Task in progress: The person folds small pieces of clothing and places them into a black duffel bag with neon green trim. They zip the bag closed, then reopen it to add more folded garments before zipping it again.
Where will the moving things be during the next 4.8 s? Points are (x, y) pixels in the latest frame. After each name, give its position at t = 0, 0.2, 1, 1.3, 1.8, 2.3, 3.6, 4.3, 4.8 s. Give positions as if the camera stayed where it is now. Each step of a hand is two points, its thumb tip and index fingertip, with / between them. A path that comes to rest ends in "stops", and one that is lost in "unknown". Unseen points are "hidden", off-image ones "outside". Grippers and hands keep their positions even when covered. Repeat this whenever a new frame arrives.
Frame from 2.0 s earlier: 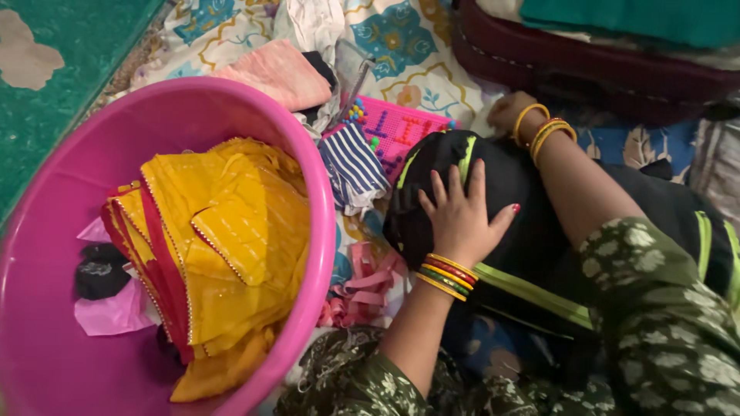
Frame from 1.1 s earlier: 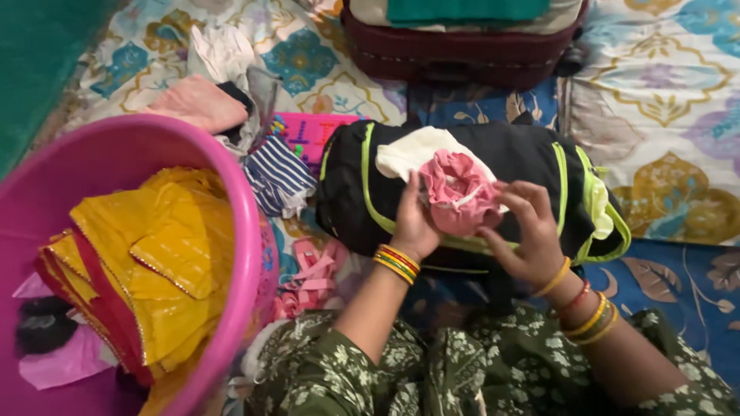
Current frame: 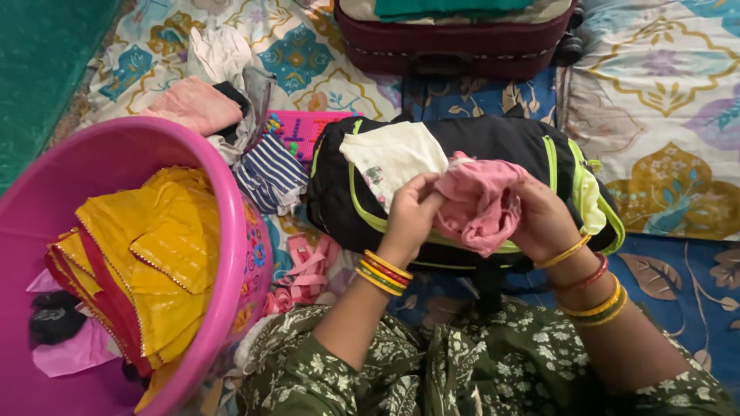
pink baby shorts: (479, 202) (473, 195) (450, 204) (460, 205) (452, 202) (468, 206) (449, 237) (475, 234) (460, 207)
left hand: (444, 191)/(451, 180) (423, 188)/(434, 179) (410, 182)/(438, 177) (407, 191)/(435, 182) (428, 198)/(434, 182) (435, 203)/(430, 183) (388, 177)/(414, 176) (445, 224)/(469, 205) (433, 202)/(458, 182)
right hand: (512, 181)/(492, 174) (516, 173)/(508, 167) (493, 186)/(489, 180) (519, 172)/(504, 165) (462, 220)/(489, 163) (500, 197)/(504, 194) (535, 230)/(509, 238) (515, 188)/(482, 183) (505, 190)/(489, 188)

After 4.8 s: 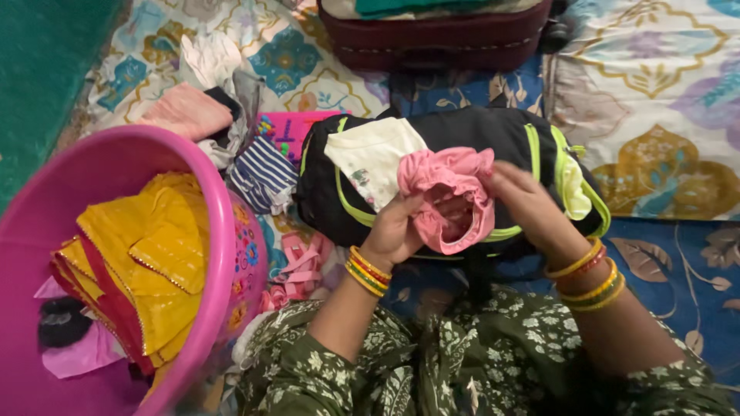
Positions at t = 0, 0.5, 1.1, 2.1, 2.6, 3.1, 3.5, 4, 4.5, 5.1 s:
pink baby shorts: (449, 196) (482, 178) (469, 189) (534, 234) (500, 251) (594, 203) (577, 210) (586, 212) hidden hidden
left hand: (420, 193)/(446, 173) (384, 181)/(398, 157) (458, 229)/(453, 216) (531, 252)/(518, 222) (500, 255)/(504, 245) (499, 231)/(497, 212) (563, 204)/(572, 188) (571, 227)/(563, 216) (570, 228)/(558, 204) (560, 201)/(564, 181)
right hand: (492, 178)/(477, 178) (572, 140)/(557, 128) (503, 172)/(517, 143) (545, 203)/(525, 174) (496, 272)/(479, 211) (598, 205)/(582, 182) (563, 211)/(555, 196) (582, 195)/(597, 185) (582, 187)/(585, 192) (585, 193)/(588, 197)

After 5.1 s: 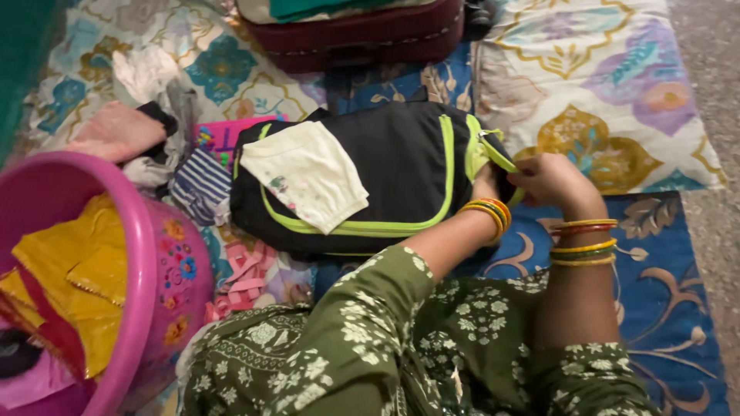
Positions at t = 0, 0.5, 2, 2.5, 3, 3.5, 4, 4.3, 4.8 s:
cream printed baby shorts: (305, 173) (305, 173) (330, 170) (368, 192) (373, 185) (379, 187) (384, 199) (423, 190) (489, 180)
left hand: (502, 188)/(506, 168) (486, 212)/(502, 183) (355, 221)/(362, 188) (366, 229)/(377, 211) (362, 203)/(374, 194) (351, 199)/(337, 171) (370, 220)/(330, 159) (403, 195)/(408, 172) (485, 173)/(481, 159)
right hand: (510, 180)/(516, 184) (506, 180)/(519, 189) (385, 207)/(370, 196) (398, 208)/(388, 198) (349, 225)/(324, 201) (360, 241)/(356, 185) (402, 185)/(388, 173) (429, 167)/(417, 161) (508, 159)/(521, 140)

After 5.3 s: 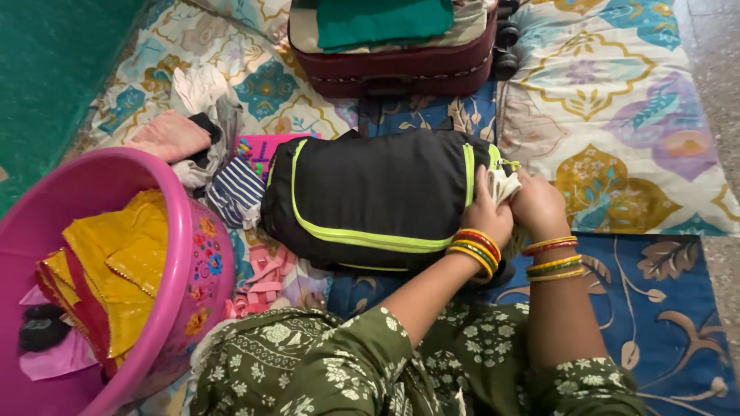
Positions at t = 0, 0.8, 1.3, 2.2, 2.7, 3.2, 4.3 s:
cream printed baby shorts: (503, 186) (512, 199) (499, 191) (495, 195) (499, 200) hidden hidden
left hand: (504, 200)/(482, 166) (498, 203)/(506, 174) (509, 232)/(510, 214) (508, 240)/(509, 223) (491, 269)/(486, 227) (508, 234)/(510, 221) (508, 257)/(501, 244)
right hand: (508, 192)/(516, 179) (531, 193)/(530, 181) (520, 195)/(527, 184) (521, 194)/(524, 182) (514, 196)/(521, 184) (516, 198)/(518, 186) (517, 207)/(522, 202)

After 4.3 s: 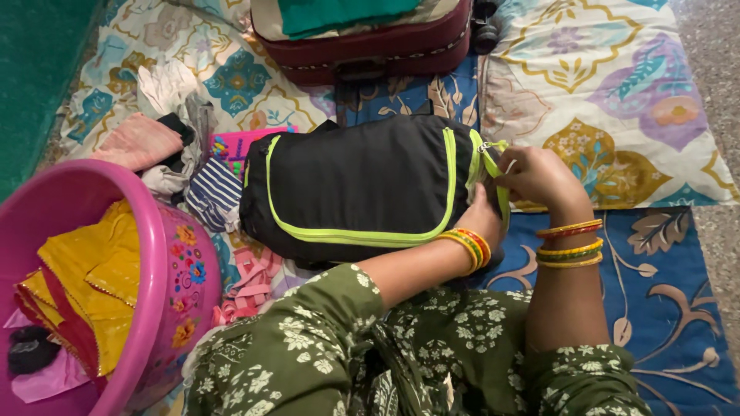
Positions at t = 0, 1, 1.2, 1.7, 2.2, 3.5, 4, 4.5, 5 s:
left hand: (495, 234)/(488, 221) (484, 229)/(488, 210) (489, 233)/(485, 223) (502, 243)/(494, 240) (468, 137)/(473, 127) (469, 141)/(478, 134) (481, 166)/(499, 158) (485, 174)/(498, 171) (482, 171)/(496, 167)
right hand: (499, 182)/(504, 176) (497, 183)/(498, 181) (497, 183)/(499, 182) (486, 189)/(487, 186) (484, 150)/(482, 141) (492, 171)/(487, 168) (516, 193)/(513, 186) (512, 206)/(507, 203) (502, 249)/(507, 251)

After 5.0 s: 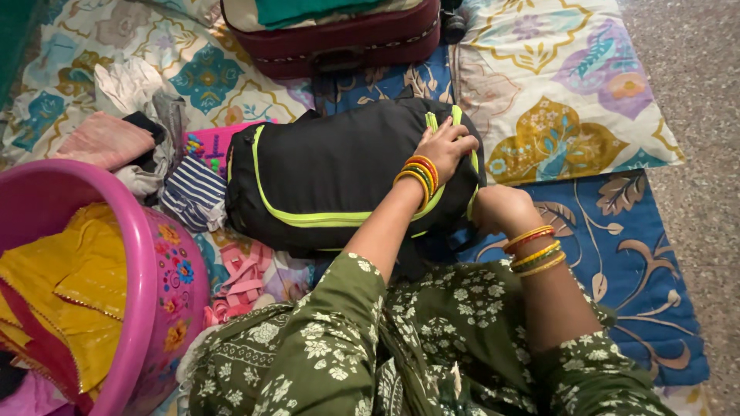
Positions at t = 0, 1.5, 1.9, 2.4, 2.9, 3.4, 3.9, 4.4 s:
black duffel bag with neon green trim: (354, 178) (330, 180) stops
left hand: (461, 150)/(473, 146) (332, 198)/(306, 159) (333, 201)/(305, 159) (337, 197)/(303, 157) (337, 196)/(305, 158) (340, 194)/(308, 157) (341, 192)/(310, 153) (342, 190)/(314, 153)
right hand: (484, 225)/(489, 226) (351, 188)/(354, 151) (343, 195)/(344, 153) (341, 187)/(346, 149) (343, 188)/(344, 149) (346, 187)/(347, 148) (343, 185)/(351, 135) (347, 185)/(350, 144)

